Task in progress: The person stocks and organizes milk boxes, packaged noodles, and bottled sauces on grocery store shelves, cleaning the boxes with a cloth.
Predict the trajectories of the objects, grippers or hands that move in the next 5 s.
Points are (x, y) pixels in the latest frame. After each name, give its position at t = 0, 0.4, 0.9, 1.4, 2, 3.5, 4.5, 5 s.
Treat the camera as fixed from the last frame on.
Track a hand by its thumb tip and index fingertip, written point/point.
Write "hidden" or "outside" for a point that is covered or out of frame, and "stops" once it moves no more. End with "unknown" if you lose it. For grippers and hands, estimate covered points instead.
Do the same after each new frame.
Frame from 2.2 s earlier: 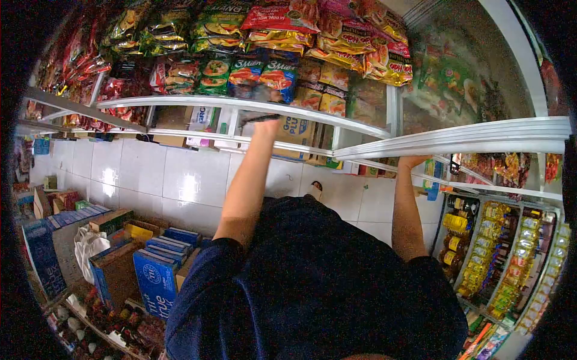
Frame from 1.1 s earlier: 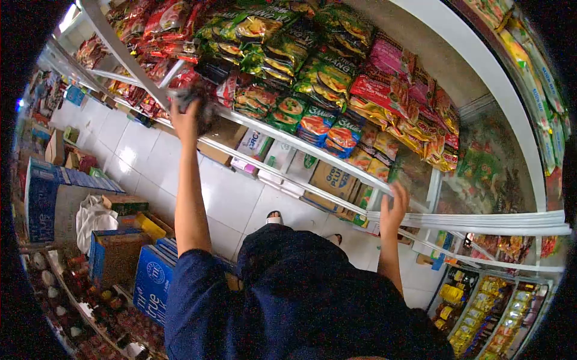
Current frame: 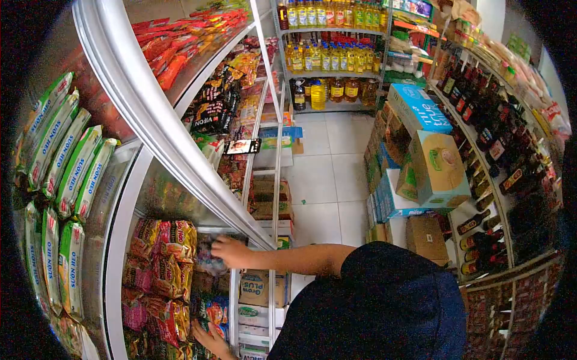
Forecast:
dark patterned cleaning cloth: (209, 255) (208, 308) (209, 305) (208, 289) (213, 290) (206, 260) (207, 315) (206, 308)
left hand: (212, 324)/(194, 321) (201, 326)/(195, 325) (198, 331)/(194, 328) (199, 329)/(194, 327) (198, 330)/(196, 327) (214, 311)/(195, 316) (218, 307)/(205, 314) (218, 306)/(207, 316)
right hand: (223, 267)/(215, 258) (218, 314)/(208, 305) (222, 309)/(211, 298) (220, 297)/(210, 288) (226, 293)/(217, 299) (218, 265)/(206, 263) (218, 165)/(216, 157) (220, 180)/(218, 170)

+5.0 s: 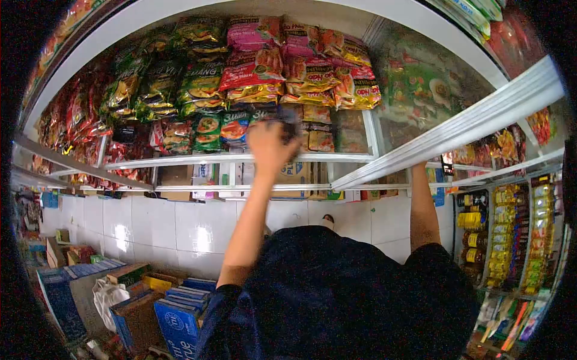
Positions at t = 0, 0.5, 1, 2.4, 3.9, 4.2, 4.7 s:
dark patterned cleaning cloth: (281, 125) (238, 124) (206, 130) (211, 125) (214, 161) (193, 226) (151, 297)
left hand: (286, 140)/(270, 127) (250, 136)/(235, 127) (216, 136)/(198, 131) (223, 135)/(210, 130) (229, 240)/(229, 238) (209, 263)/(215, 263) (171, 311)/(177, 311)
right hand: (419, 135)/(426, 131) (422, 132)/(430, 130) (423, 136)/(437, 138) (329, 201)/(330, 191) (226, 168)/(217, 155) (202, 224)/(189, 216) (154, 293)/(146, 290)

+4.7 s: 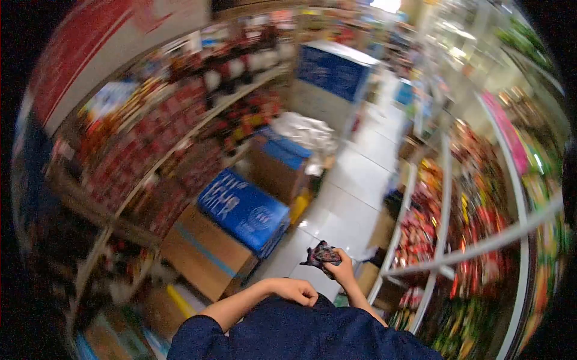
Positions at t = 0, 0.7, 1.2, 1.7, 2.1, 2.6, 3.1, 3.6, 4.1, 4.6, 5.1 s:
dark patterned cleaning cloth: (321, 256) (226, 274) (180, 339) (109, 353) (76, 331) (75, 323) (85, 331) (107, 324) (83, 312) (83, 290) (94, 278)
roll of clear packing tape: hidden (89, 311) (89, 311) (89, 311) (89, 311) (89, 311) (89, 311) (92, 309) (64, 312) (67, 326) (68, 327)
left hand: (311, 307)/(305, 307) outside unknown
right hand: (324, 266)/(329, 254) (230, 270)/(223, 267) (181, 338)/(175, 335) (111, 353)/(106, 348) (79, 333)/(73, 325) (81, 331)/(74, 323) (93, 339)/(84, 330) (113, 333)/(107, 323) (87, 317)/(88, 311) (86, 298)/(86, 290) (95, 285)/(93, 275)

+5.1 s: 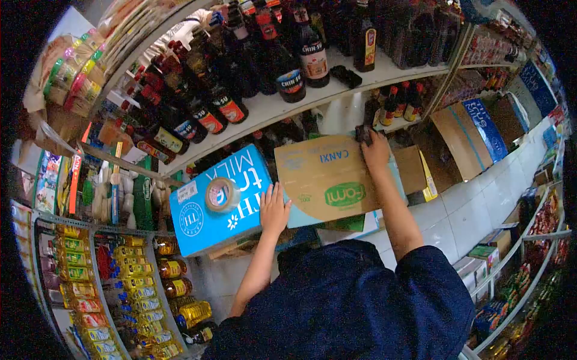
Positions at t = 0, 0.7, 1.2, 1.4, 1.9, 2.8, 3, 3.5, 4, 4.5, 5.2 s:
dark patterned cleaning cloth: (364, 135) (375, 124) (293, 161) (369, 136) (287, 182) (307, 208) (367, 190) (306, 203) (319, 185) (332, 150) (381, 151)
left hand: (290, 201)/(279, 185) (288, 201)/(280, 184) (278, 187)/(268, 174) (283, 180)/(278, 166) (282, 184)/(274, 165) (281, 180)/(277, 169) (284, 179)/(276, 168) (311, 228)/(318, 213) (322, 199)/(317, 183) (336, 160)/(327, 144) (386, 159)/(380, 143)
right hand: (360, 144)/(366, 132) (372, 135)/(379, 127) (303, 172)/(300, 158) (364, 151)/(369, 137) (294, 199)/(293, 183) (315, 223)/(313, 210) (353, 200)/(362, 189) (326, 211)/(326, 202) (358, 215)/(370, 207) (382, 182)/(393, 171) (382, 185)/(391, 173)

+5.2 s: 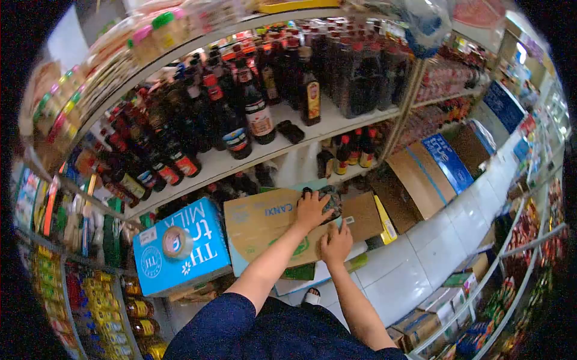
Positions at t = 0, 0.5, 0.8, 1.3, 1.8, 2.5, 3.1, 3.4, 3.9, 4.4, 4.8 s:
dark patterned cleaning cloth: (324, 202) (250, 205) (310, 210) (248, 201) (281, 206) (290, 202) (328, 212) (246, 207) (326, 209) (289, 198) (293, 193)
left hand: (329, 210)/(323, 195) (259, 214)/(248, 204) (313, 221)/(305, 206) (265, 207)/(254, 197) (286, 218)/(278, 205) (294, 215)/(286, 201) (328, 221)/(323, 205) (259, 208)/(247, 197) (325, 220)/(321, 205) (296, 208)/(287, 194) (297, 204)/(289, 191)

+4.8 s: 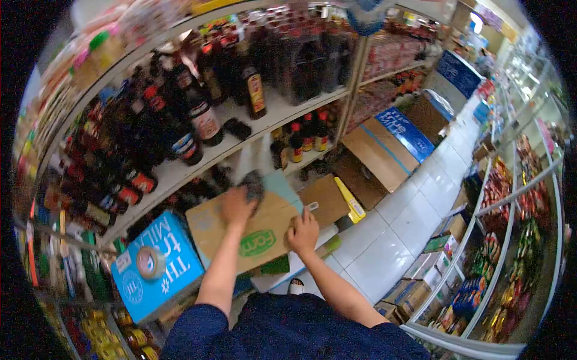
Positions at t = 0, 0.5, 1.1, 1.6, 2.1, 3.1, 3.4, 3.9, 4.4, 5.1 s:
dark patterned cleaning cloth: (250, 190) (295, 196) (216, 207) (216, 223) (274, 199) (285, 207) (239, 242) (224, 253) stops
left hand: (255, 200)/(245, 189) (292, 205)/(284, 189) (225, 209)/(212, 201) (224, 230)/(214, 221) (279, 210)/(274, 195) (290, 216)/(285, 208) (248, 249)/(236, 234) (222, 329)/(221, 328) (212, 320)/(211, 330) (246, 337)/(244, 330)
right hand: (291, 229)/(296, 217) (292, 228)/(298, 218) (290, 228)/(296, 218) (291, 228)/(297, 217) (292, 228)/(297, 216) (292, 227)/(296, 219) (293, 228)/(297, 221) (319, 303)/(321, 302) (317, 318)/(318, 317) (318, 316)/(320, 315)

